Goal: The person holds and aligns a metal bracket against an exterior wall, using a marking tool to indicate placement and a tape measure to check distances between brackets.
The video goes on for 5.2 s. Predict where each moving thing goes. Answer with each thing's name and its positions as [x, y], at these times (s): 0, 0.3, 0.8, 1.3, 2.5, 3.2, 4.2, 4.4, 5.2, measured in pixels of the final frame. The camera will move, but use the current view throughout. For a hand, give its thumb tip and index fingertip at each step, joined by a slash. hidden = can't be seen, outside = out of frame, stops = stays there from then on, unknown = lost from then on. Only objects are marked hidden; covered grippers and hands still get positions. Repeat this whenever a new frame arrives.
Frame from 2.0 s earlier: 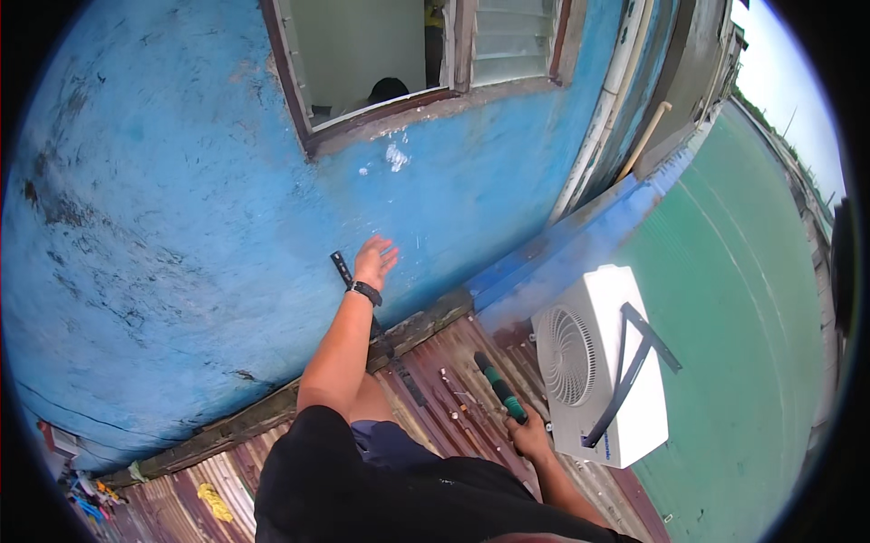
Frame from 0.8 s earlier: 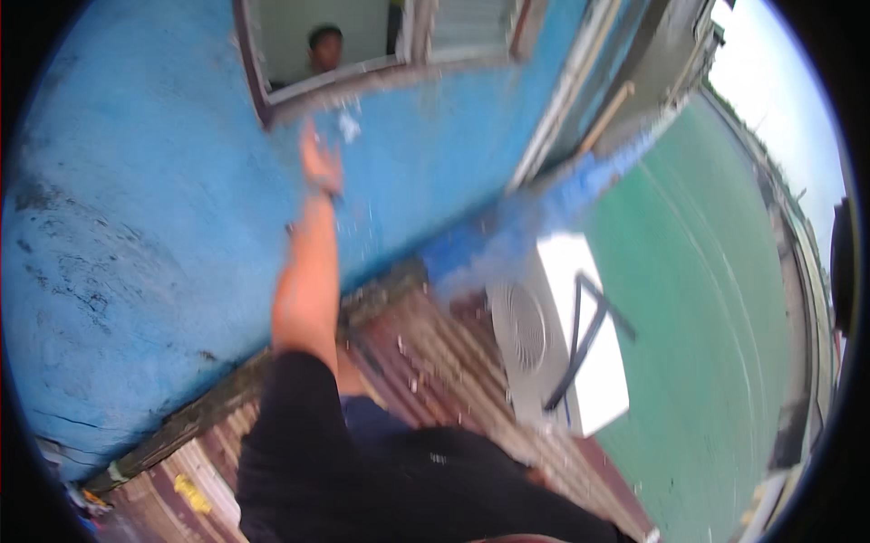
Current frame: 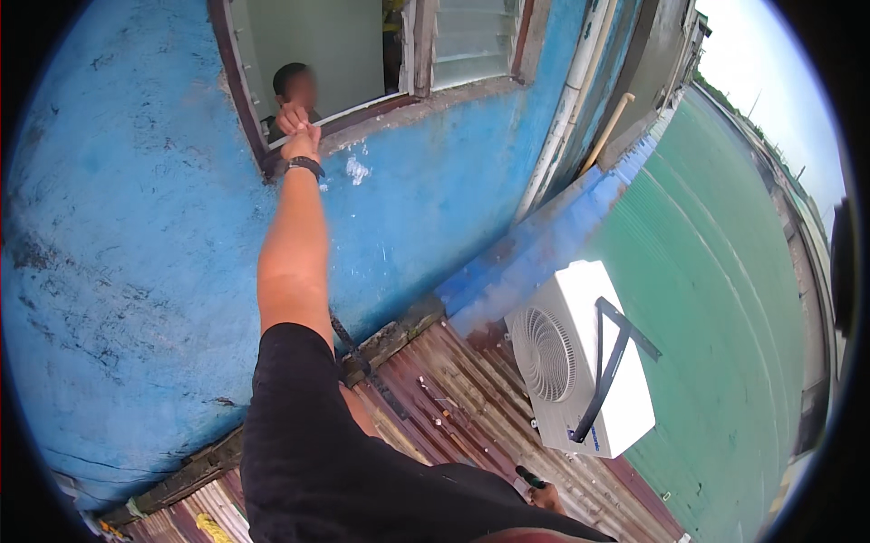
green and black cordless drill: [531, 479] [520, 441] [459, 396] [447, 399] [359, 343] [356, 339] [349, 335] [348, 334] [393, 366]
left hand: [304, 116]/[306, 117] [348, 174]/[351, 169] [403, 340]/[406, 341] [391, 346]/[395, 348] [340, 314]/[345, 320] [338, 312]/[343, 318] [338, 300]/[337, 305] [333, 298]/[336, 306] [348, 332]/[340, 340]
right hand: [531, 488]/[531, 491] [521, 459]/[527, 452] [482, 432]/[487, 423] [473, 431]/[475, 422] [365, 355]/[369, 349] [361, 354]/[365, 348] [362, 357]/[365, 347] [361, 355]/[365, 347] [413, 391]/[416, 385]

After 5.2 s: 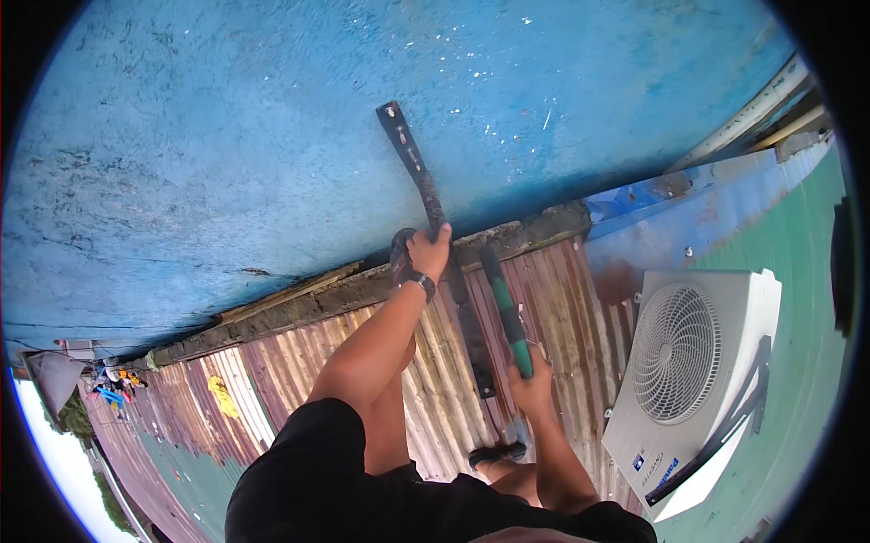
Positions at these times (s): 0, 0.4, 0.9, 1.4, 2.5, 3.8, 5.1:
green and black cordless drill: [507, 312] [551, 377] [543, 422] [557, 445] [560, 450] [532, 429] [565, 454]
left hand: [456, 228]/[440, 234] [470, 243]/[446, 247] [481, 280]/[447, 270] [473, 288]/[439, 275] [467, 287]/[434, 272] [442, 276]/[425, 266] [561, 365]/[544, 364]
right hand: [520, 364]/[527, 356] [553, 423]/[559, 417] [546, 462]/[555, 453] [549, 482]/[557, 476] [553, 483]/[559, 478] [524, 457]/[531, 452] [549, 503]/[564, 492]

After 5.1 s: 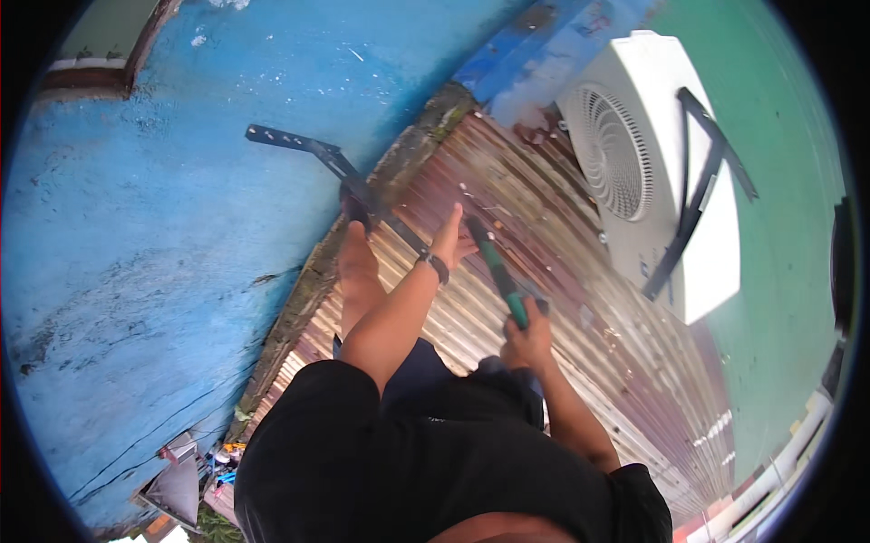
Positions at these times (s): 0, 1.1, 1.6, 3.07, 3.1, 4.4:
green and black cordless drill: [496, 269] [497, 300] [593, 308] [583, 347] [581, 344] [559, 313]
left hand: [458, 203]/[454, 211] [443, 177]/[436, 176] unknown
right hand: [512, 319]/[521, 304] [530, 353]/[541, 333] [594, 335]/[605, 328] [582, 359]/[592, 358] [581, 358]/[591, 356] [563, 342]/[570, 338]

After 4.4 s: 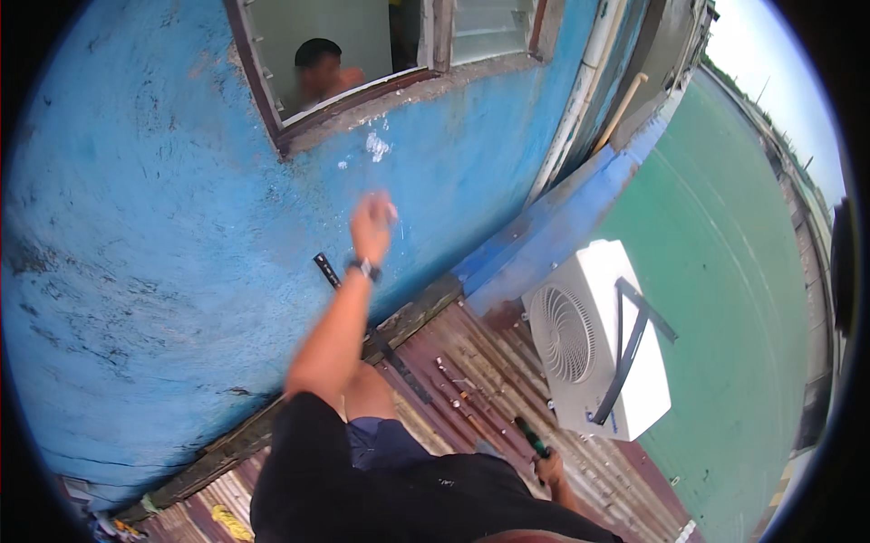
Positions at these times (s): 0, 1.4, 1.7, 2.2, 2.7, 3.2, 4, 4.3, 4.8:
green and black cordless drill: [533, 438] [497, 399] [487, 403] [443, 375] [437, 370] [465, 363] [404, 346] [377, 326] [371, 320]
left hand: [390, 202]/[396, 212] [444, 337]/[446, 336] [439, 351]/[442, 352] [404, 338]/[402, 337] [342, 312]/[325, 315] [349, 319]/[330, 319] [359, 324]/[348, 324] [366, 320]/[355, 321] [369, 319]/[362, 322]
right hand: [539, 457]/[543, 456] [521, 443]/[523, 432] [510, 440]/[512, 429] [458, 400]/[460, 391] [458, 398]/[459, 389] [482, 387]/[482, 380] [421, 368]/[423, 361] [390, 348]/[393, 340] [383, 339]/[386, 331]

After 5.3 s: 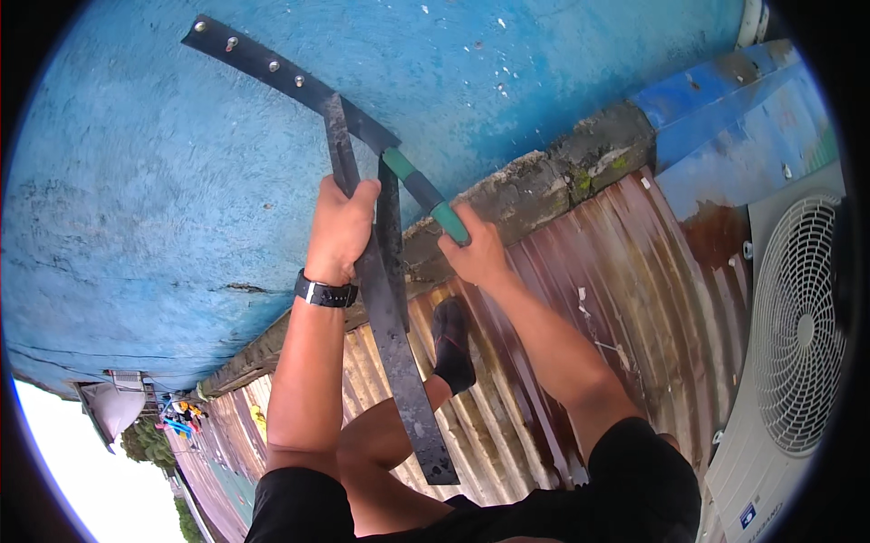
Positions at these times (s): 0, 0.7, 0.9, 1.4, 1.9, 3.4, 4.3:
green and black cordless drill: [416, 185] [412, 166] [410, 170] [421, 173] [421, 184] hidden hidden
left hand: [374, 180]/[361, 183] [391, 134]/[389, 132] [400, 126]/[398, 133] [388, 120]/[386, 126] [391, 124]/[393, 141] outside/[507, 510] unknown
right hand: [443, 231]/[452, 214] [426, 210]/[437, 197] [428, 217]/[441, 203] [428, 215]/[436, 197] [449, 235]/[460, 218] unknown

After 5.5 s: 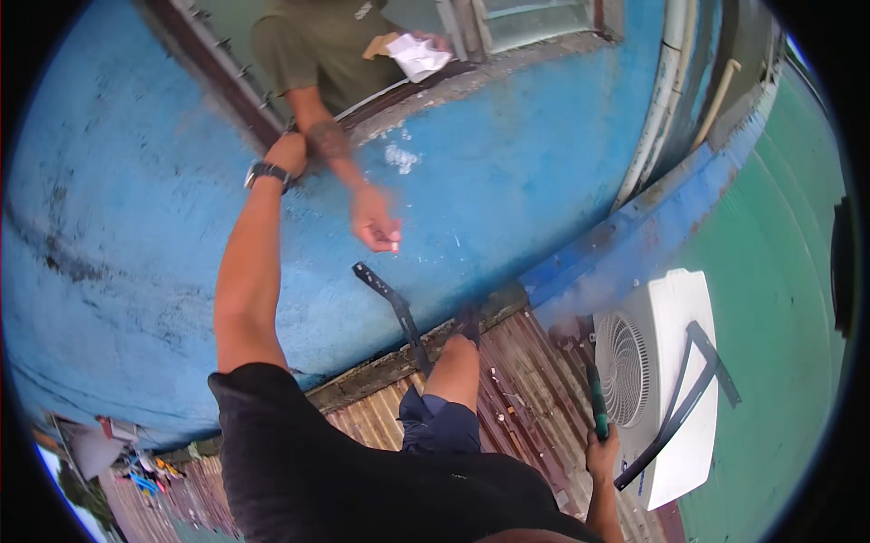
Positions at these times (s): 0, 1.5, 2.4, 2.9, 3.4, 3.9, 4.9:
green and black cordless drill: [595, 387] [641, 402] [628, 408] [616, 395] [586, 409] [619, 428] [667, 487]
small metal screw: [394, 244] hidden [359, 111] [470, 252] [530, 338] [566, 353] [680, 397]
left hand: [310, 147]/[310, 145] [331, 115]/[331, 114] [365, 124]/[353, 114] [411, 217]/[412, 220] [529, 337]/[537, 335] [574, 362]/[577, 360] [691, 381]/[690, 369]
right hand: [598, 435]/[603, 435] [635, 437]/[641, 436] [626, 440]/[629, 438] [620, 439]/[622, 435] [609, 460]/[613, 448] [628, 480]/[633, 469] [633, 528]/[641, 524]

